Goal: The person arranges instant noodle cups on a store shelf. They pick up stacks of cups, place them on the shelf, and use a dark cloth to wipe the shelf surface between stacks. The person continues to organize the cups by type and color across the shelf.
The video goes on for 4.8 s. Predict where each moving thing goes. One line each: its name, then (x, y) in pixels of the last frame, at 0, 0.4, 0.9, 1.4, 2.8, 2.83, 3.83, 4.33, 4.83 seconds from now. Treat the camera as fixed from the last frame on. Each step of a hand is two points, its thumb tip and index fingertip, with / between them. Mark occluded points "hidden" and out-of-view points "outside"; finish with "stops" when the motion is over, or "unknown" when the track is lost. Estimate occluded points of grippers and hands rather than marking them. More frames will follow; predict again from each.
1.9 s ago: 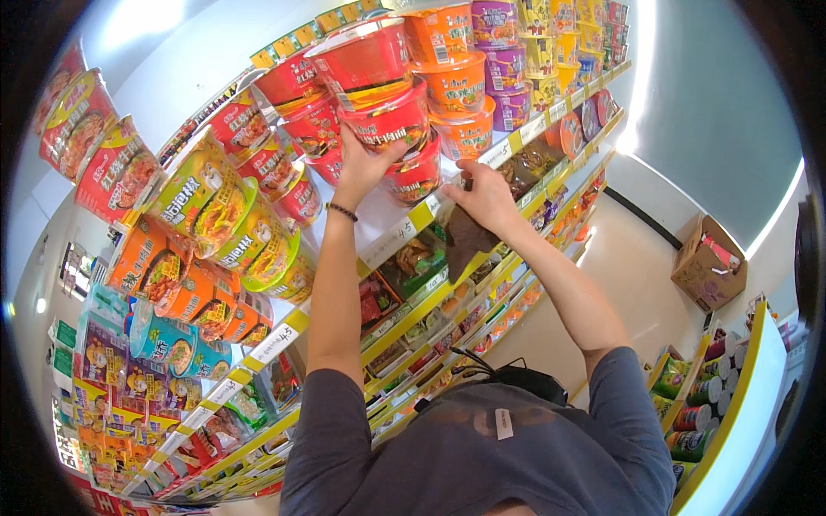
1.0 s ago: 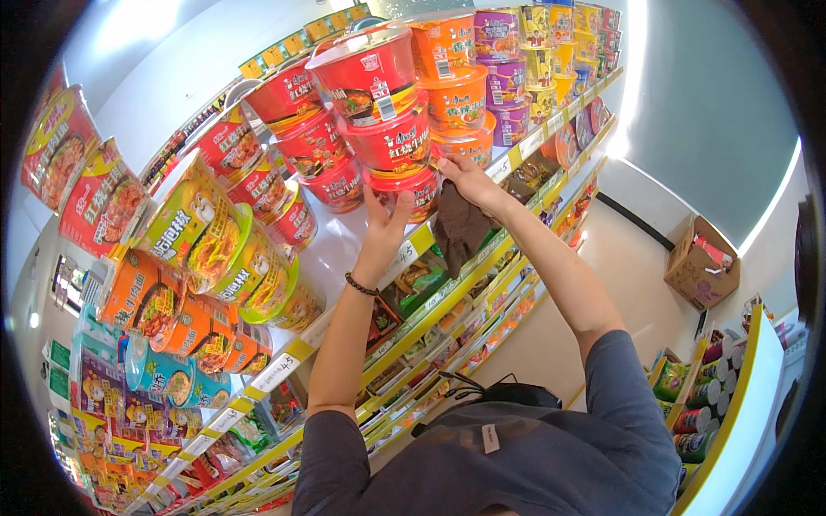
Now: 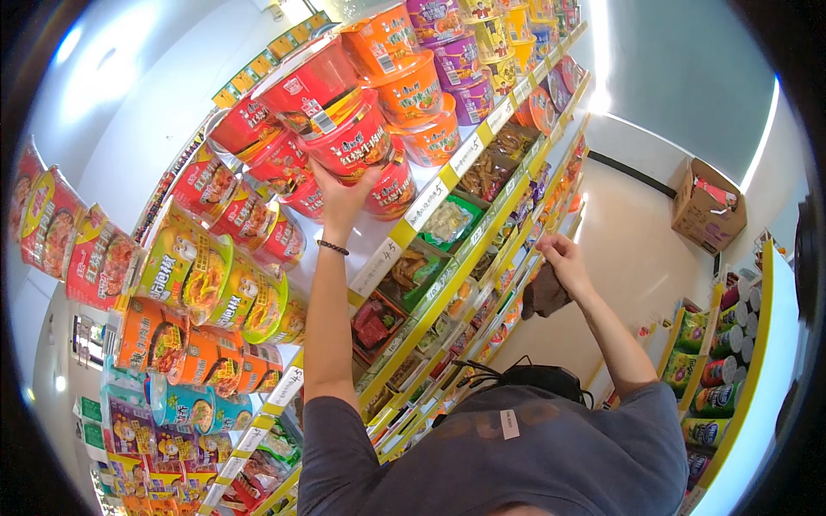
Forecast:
dark brown cloth: (545, 293) (573, 313) (577, 327) (567, 329) (577, 358) (578, 358) (580, 350) (588, 361) (583, 359)
left hand: (376, 170)/(323, 144) (383, 189)/(353, 163) (388, 185)/(349, 166) (339, 139)/(248, 156) (254, 100)/(252, 86) (251, 101)/(252, 85) (245, 159)/(233, 160) (270, 174)/(252, 173) (306, 145)/(250, 180)
right hand: (544, 245)/(540, 243) (579, 270)/(575, 268) (585, 286)/(582, 286) (576, 290)/(573, 291) (588, 321)/(584, 323) (588, 321)/(584, 323) (590, 315)/(587, 317) (598, 326)/(594, 329) (594, 328)/(591, 329)

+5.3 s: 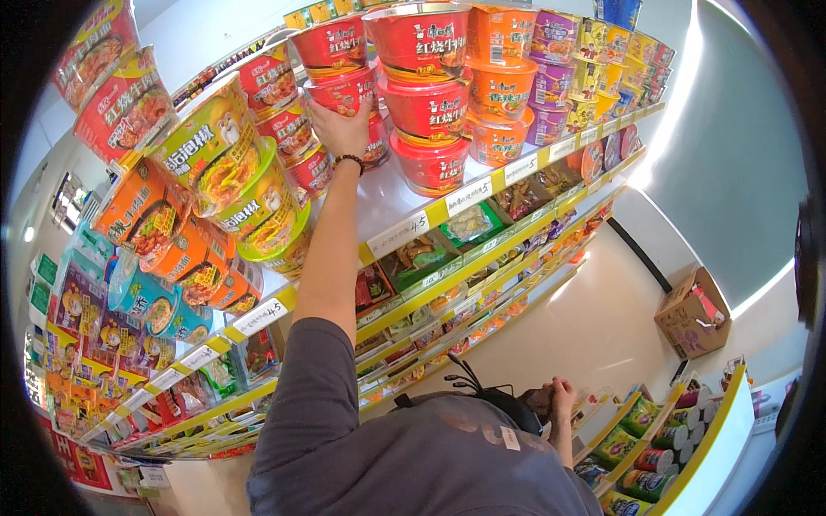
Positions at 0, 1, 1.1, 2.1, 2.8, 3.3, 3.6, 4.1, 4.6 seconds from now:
left hand: (371, 101)/(305, 100) (385, 93)/(309, 98) (378, 92)/(307, 95) (354, 105)/(315, 104) (382, 136)/(329, 131) (378, 142)/(320, 126) (389, 134)/(339, 118) (392, 127)/(350, 116) (389, 137)/(347, 117)

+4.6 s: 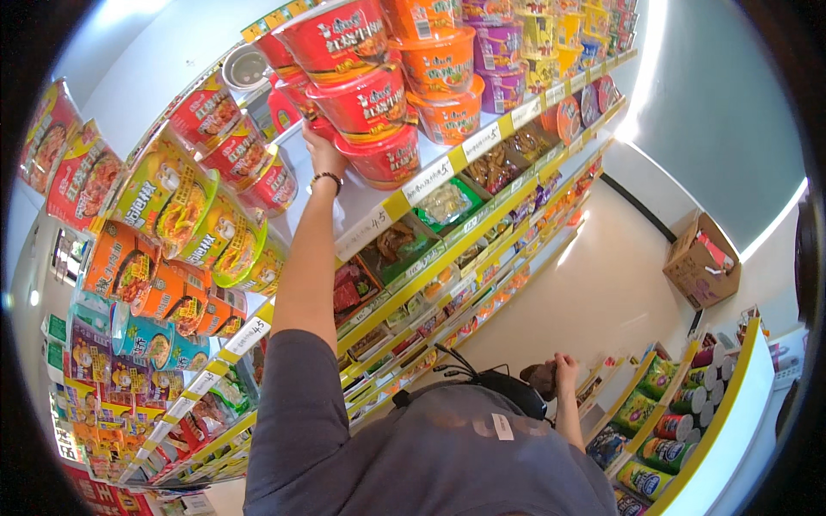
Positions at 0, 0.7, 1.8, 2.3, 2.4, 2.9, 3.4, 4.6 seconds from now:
dark brown cloth: (539, 378) (496, 254) (483, 224) (471, 235) (470, 237) (388, 306) (377, 309) (367, 325)
left hand: (350, 135)/(306, 123) (381, 243)/(373, 209) (387, 252)/(371, 217) (393, 256)/(372, 220) (387, 263)/(362, 229) (343, 285)/(315, 259) (331, 289)/(311, 263) (285, 332)/(261, 314)
right hand: (558, 354)/(554, 355) (487, 228)/(472, 198) (470, 188)/(446, 165) (466, 189)/(441, 162) (464, 189)/(440, 162) (380, 260)/(353, 236) (356, 280)/(334, 260) (352, 282)/(331, 268)

